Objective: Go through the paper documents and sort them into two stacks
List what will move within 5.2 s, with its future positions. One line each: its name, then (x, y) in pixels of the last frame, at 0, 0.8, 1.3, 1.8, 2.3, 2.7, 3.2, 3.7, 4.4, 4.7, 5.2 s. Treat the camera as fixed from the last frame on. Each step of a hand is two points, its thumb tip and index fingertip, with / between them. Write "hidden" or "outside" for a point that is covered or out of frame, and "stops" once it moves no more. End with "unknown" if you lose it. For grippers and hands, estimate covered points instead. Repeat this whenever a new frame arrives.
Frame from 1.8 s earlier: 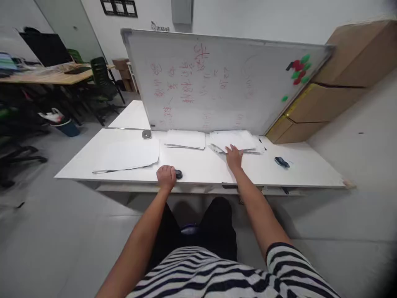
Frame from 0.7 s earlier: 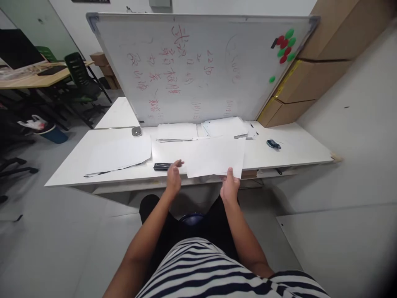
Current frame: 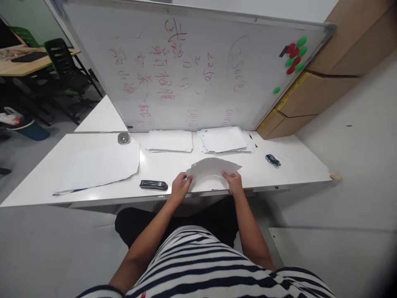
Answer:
black stapler: (154, 185) (154, 185) (160, 186) (165, 182) (166, 181) (162, 180) (165, 183) (161, 180) stops
blank white paper set: (213, 170) (203, 175) (198, 194) (193, 196) (190, 193) (191, 192) (194, 191) (177, 147) (170, 141) stops
left hand: (192, 178)/(190, 178) (192, 179)/(191, 175) (161, 177)/(162, 180) (162, 170)/(162, 182) (174, 170)/(174, 167) (181, 170)/(178, 163) (165, 189)/(165, 177) (158, 183)/(159, 175) stops
right hand: (222, 171)/(224, 169) (213, 177)/(215, 172) (209, 194)/(211, 191) (204, 195)/(205, 192) (202, 192)/(202, 188) (202, 192)/(203, 190) (209, 191)/(209, 190) (188, 145)/(190, 146) (223, 155)/(220, 147) (218, 153)/(217, 147) (223, 151)/(220, 149)

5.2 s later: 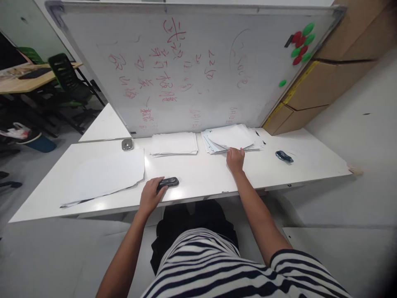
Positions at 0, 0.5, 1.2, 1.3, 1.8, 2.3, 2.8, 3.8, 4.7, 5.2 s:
black stapler: (167, 183) (160, 185) (160, 185) (160, 185) (160, 185) (160, 185) (160, 185) (165, 183) (157, 183) (165, 184)
white paper set with printed table: (231, 137) (201, 163) (203, 179) (201, 177) (201, 181) (200, 179) (199, 178) (198, 192) (193, 191) (206, 187)
left hand: (165, 186)/(164, 178) (179, 185)/(176, 174) (188, 182)/(183, 177) (187, 182)/(182, 176) (187, 186)/(184, 181) (188, 189)/(184, 181) (185, 189)/(179, 178) (171, 184)/(167, 180) (182, 171)/(178, 163) (158, 182)/(160, 179)
right hand: (229, 150)/(226, 149) (229, 176)/(225, 174) (221, 177)/(223, 173) (219, 178)/(220, 175) (216, 185)/(220, 179) (215, 187)/(217, 182) (212, 186)/(214, 180) (214, 191)/(212, 187) (207, 191)/(206, 188) (221, 185)/(221, 183)

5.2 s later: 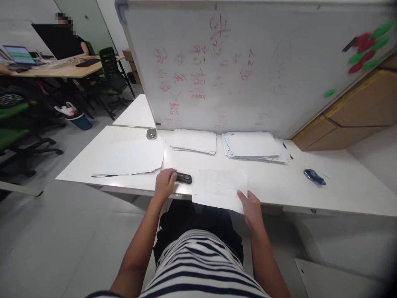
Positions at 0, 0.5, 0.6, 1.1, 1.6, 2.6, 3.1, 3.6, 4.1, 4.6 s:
white paper set with printed table: (220, 189) (197, 142) stops
pale blue paper set: (253, 145) (253, 145) (253, 145) (253, 145) (254, 143) (254, 142) (248, 142) (220, 177) (226, 200) (227, 197)
left hand: (175, 173)/(177, 171) (176, 180)/(175, 172) (176, 179)/(174, 172) (178, 178)/(171, 174) (180, 177)/(169, 175) (178, 176)/(169, 175) (184, 180)/(174, 171) (204, 180)/(201, 173) (206, 198)/(207, 190) (207, 207)/(208, 195)
right hand: (237, 190)/(236, 188) (213, 144)/(217, 139) (221, 143)/(227, 136) (238, 157)/(238, 148) (241, 155)/(237, 148) (242, 154)/(237, 150) (260, 164)/(259, 158) (241, 195)/(241, 193) (243, 209)/(240, 206) (242, 205)/(240, 203)

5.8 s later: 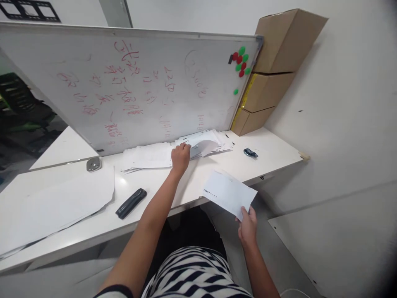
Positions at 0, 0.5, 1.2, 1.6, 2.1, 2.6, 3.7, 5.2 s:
black stapler: (131, 203) (131, 203) (131, 203) (131, 203) (136, 200) (138, 204) (139, 207) (143, 204)
pale blue paper set: (229, 194) (217, 198) (181, 186) (177, 187) (184, 199) (177, 204) (170, 213) (160, 156)
paper with PONY logo and text: (200, 146) (196, 154) (195, 156) (195, 156) (195, 156) (195, 156) (195, 156) (197, 144)
left hand: (188, 149)/(190, 147) (196, 171)/(193, 163) (159, 192)/(161, 188) (161, 196)/(162, 193) (142, 201)/(137, 196) (145, 207)/(144, 198) (134, 199)/(137, 194) (142, 207)/(137, 199)
right hand: (242, 207)/(244, 202) (233, 206)/(234, 201) (199, 189)/(199, 184) (190, 184)/(190, 180) (195, 195)/(195, 190) (188, 199)/(188, 194) (183, 201)/(182, 198) (201, 151)/(203, 144)

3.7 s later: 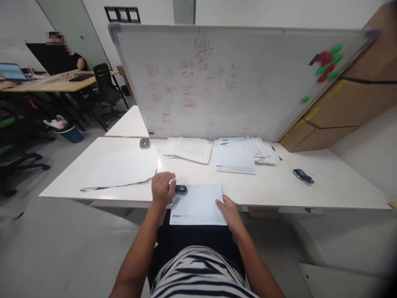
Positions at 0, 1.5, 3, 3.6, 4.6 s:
pale blue paper set: (198, 204) (198, 150) stops
paper with PONY logo and text: (235, 158) (241, 147) (241, 145) (238, 144) (222, 187)
left hand: (175, 181)/(177, 177) (178, 190)/(175, 181) (177, 189)/(174, 181) (178, 190)/(174, 181) (211, 184)/(210, 179)
right hand: (217, 199)/(215, 195) (243, 155)/(247, 148) (232, 159)/(231, 152) (247, 152)/(244, 148) (230, 184)/(234, 176)

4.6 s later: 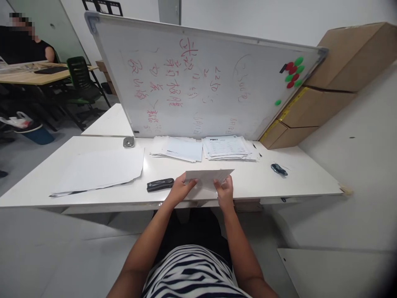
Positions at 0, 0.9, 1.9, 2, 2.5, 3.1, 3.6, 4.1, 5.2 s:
black stapler: (160, 185) (160, 185) (166, 185) stops
paper with PONY logo and text: (208, 182) (214, 191) (191, 199) (191, 197) (191, 198) (222, 184) (184, 152) (182, 148) (177, 147)
left hand: (198, 180)/(197, 175) (181, 189)/(172, 175) (169, 179)/(168, 184) (170, 179)/(169, 179) (169, 179)/(169, 178) (167, 177)/(164, 171) (167, 177)/(165, 173) stops
right hand: (215, 178)/(219, 171) (224, 203)/(224, 197) (208, 203)/(208, 198) (209, 201)/(209, 195) (208, 202)/(208, 195) (241, 197)/(243, 194) (199, 155)/(198, 155) (194, 156)/(198, 151) (194, 153)/(201, 145)

